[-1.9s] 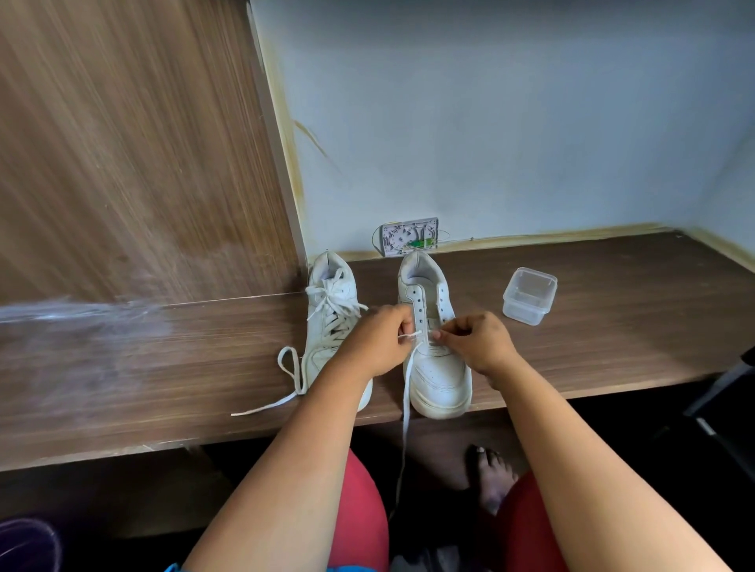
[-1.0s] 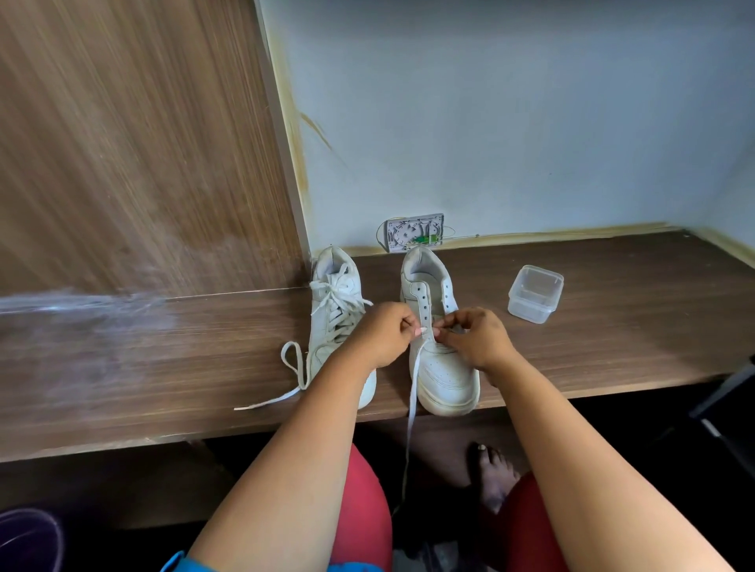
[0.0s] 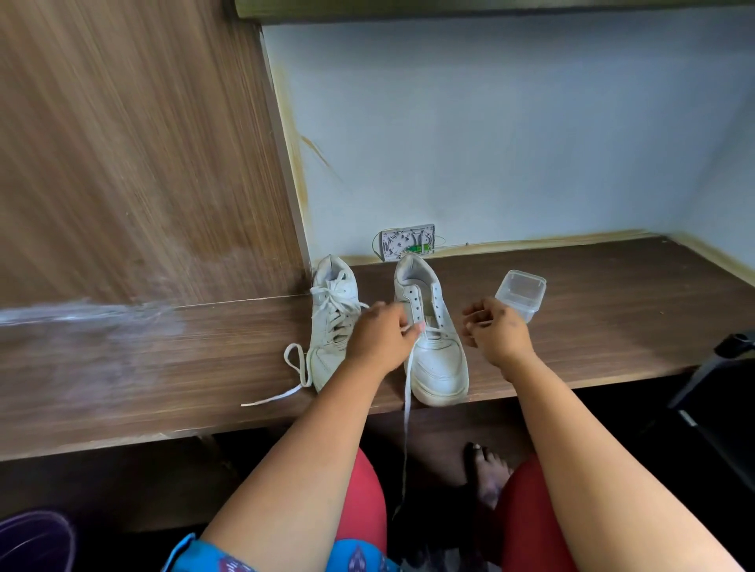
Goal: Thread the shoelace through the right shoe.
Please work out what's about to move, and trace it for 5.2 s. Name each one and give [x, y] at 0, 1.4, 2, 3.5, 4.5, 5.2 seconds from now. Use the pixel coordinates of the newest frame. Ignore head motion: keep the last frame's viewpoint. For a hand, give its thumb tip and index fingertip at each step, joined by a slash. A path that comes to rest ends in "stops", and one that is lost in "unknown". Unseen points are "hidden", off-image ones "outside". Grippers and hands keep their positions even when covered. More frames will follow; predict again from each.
white shoelace: [414, 341] [405, 338] [390, 313] [393, 304] [431, 316] [440, 322]
left hand: [418, 324]/[401, 321] [403, 326]/[402, 327] [393, 303]/[391, 300] [398, 316]/[397, 279] [421, 314]/[423, 315] [430, 323]/[429, 322]
right hand: [473, 325]/[463, 318] [431, 346]/[430, 318] [418, 309]/[411, 310] [381, 352]/[375, 350] [442, 319]/[442, 316] [454, 321]/[445, 313]

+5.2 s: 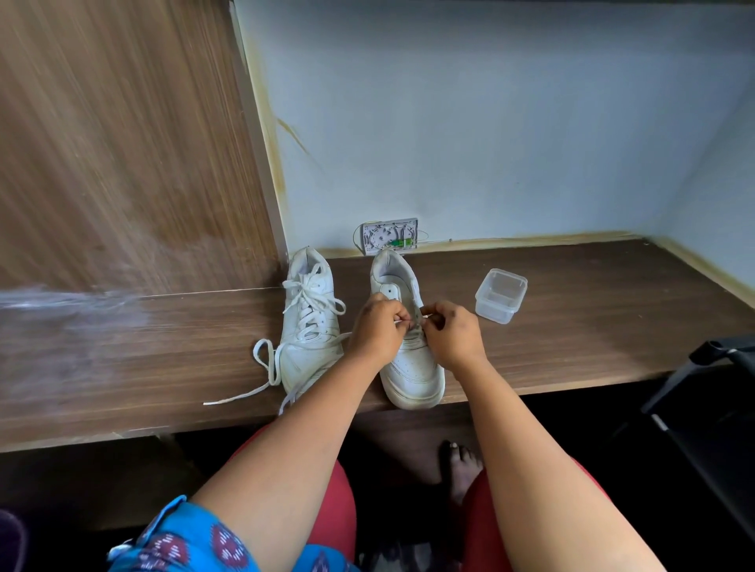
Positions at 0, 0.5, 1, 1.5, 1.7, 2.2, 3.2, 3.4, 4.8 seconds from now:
white shoelace: [416, 321] [431, 318] [431, 320] [453, 311] [431, 317] [447, 321] [425, 329] [422, 329] [408, 336]
left hand: [406, 322]/[406, 321] [414, 316]/[406, 320] [416, 322]/[411, 327] [415, 322]/[411, 327] [415, 323]/[409, 325] [415, 319]/[412, 324] [399, 325]/[385, 329] [390, 313]/[384, 328] [397, 302]/[375, 300]
right hand: [431, 320]/[422, 312] [484, 304]/[476, 299] [481, 290]/[470, 295] [518, 281]/[506, 283] [422, 310]/[432, 319] [508, 291]/[528, 295] [429, 316]/[437, 325] [431, 313]/[437, 323] [410, 316]/[412, 291]

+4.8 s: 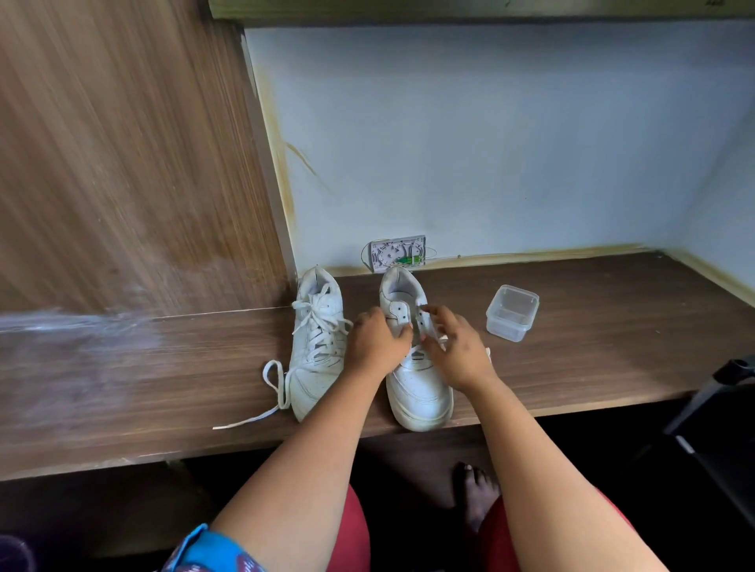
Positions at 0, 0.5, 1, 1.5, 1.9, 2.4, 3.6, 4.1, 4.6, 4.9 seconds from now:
white shoelace: [419, 356] [411, 346] [401, 349] [391, 341] [396, 348] [400, 348] [394, 325] [387, 345] [376, 348] [376, 345]
left hand: [407, 322]/[384, 320] [407, 327]/[392, 331] [399, 352]/[392, 351] [371, 332]/[379, 334] [396, 327]/[396, 351] [389, 339]/[396, 339] [386, 321]/[388, 337] [393, 333]/[382, 353] [380, 342]/[387, 353] [359, 337]/[366, 354]
right hand: [420, 336]/[422, 311] [430, 333]/[423, 308] [418, 343]/[416, 345] [412, 343]/[408, 342] [411, 343]/[409, 344] [412, 345]/[411, 343] [395, 329]/[391, 324] [388, 340]/[385, 328] [398, 354]/[394, 343] [421, 334]/[404, 322]

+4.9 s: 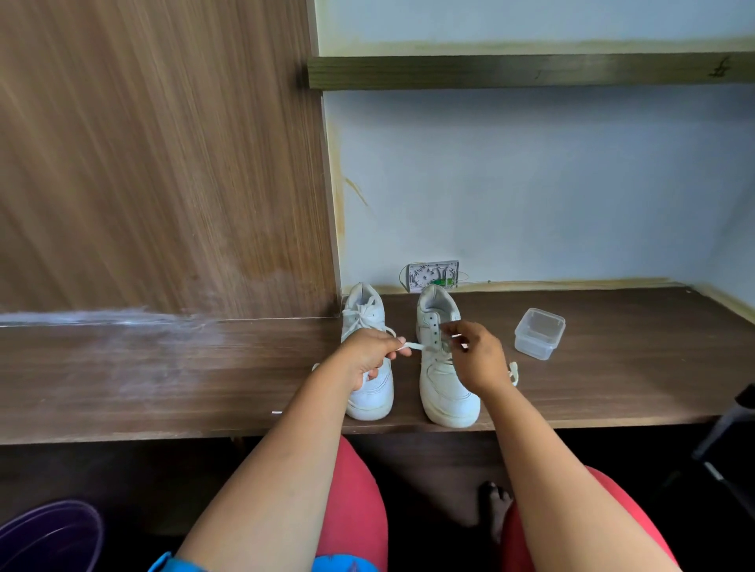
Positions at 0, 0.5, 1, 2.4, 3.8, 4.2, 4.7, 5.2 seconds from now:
white shoelace: [418, 347] [400, 354] [403, 339] [392, 343] [455, 344] [457, 346] [459, 349] [474, 338]
left hand: [403, 339]/[409, 354] [398, 352]/[393, 360] [389, 338]/[394, 350] [388, 301]/[386, 309] [447, 338]/[441, 337] [439, 345]/[442, 340] [452, 341]/[449, 340] [444, 341]/[444, 345]
right hand: [456, 341]/[442, 330] [400, 351]/[404, 363] [416, 328]/[411, 342] [392, 356]/[399, 373] [466, 344]/[462, 339] [467, 343]/[465, 337] [463, 343]/[463, 345] [509, 324]/[504, 323]

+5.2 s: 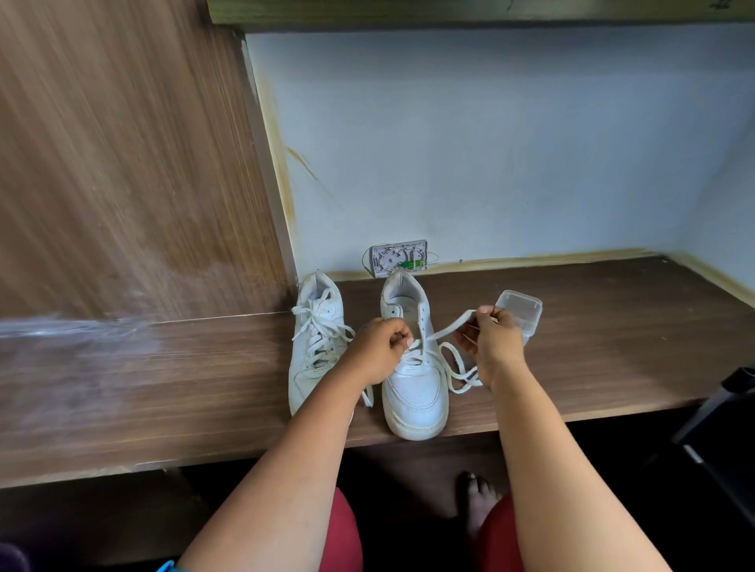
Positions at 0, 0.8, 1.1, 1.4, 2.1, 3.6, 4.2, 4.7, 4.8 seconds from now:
white shoelace: [444, 333] [389, 335] [386, 322] [381, 339] [410, 365] [430, 361] stops
left hand: [409, 339]/[409, 343] [368, 318]/[373, 321] [350, 300]/[357, 306] [351, 317]/[359, 318] [431, 322]/[428, 328] [415, 342]/[420, 336] [416, 346]/[421, 338] [417, 342]/[425, 333] [413, 341]/[422, 332]
right hand: [482, 314]/[476, 313] [419, 333]/[421, 314] [419, 331]/[420, 313] [426, 326]/[425, 307] [419, 322]/[405, 334] [453, 344]/[437, 343] [451, 343]/[444, 343] [446, 345]/[430, 319] [446, 353]/[418, 326]

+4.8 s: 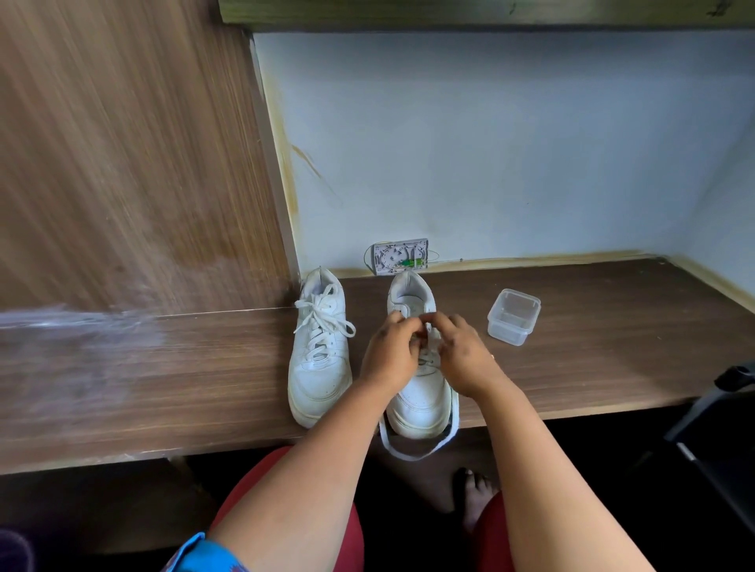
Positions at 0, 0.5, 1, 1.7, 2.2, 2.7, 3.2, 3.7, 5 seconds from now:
white shoelace: [427, 356] [398, 333] [411, 356] [410, 371] [412, 382] [413, 367] [414, 362] [429, 355] [429, 348]
left hand: [413, 336]/[422, 327] [349, 337]/[336, 320] [390, 368]/[381, 363] [381, 392]/[385, 399] [382, 383]/[388, 394] [367, 339]/[357, 341] [407, 336]/[406, 339] [424, 347]/[420, 339] [417, 344]/[423, 344]
right hand: [446, 348]/[419, 321] [448, 344]/[437, 316] [449, 371]/[453, 370] [436, 418]/[437, 431] [437, 393]/[432, 407] [435, 365]/[435, 380] [438, 354]/[419, 334] [451, 347]/[429, 330] [429, 353]/[440, 332]

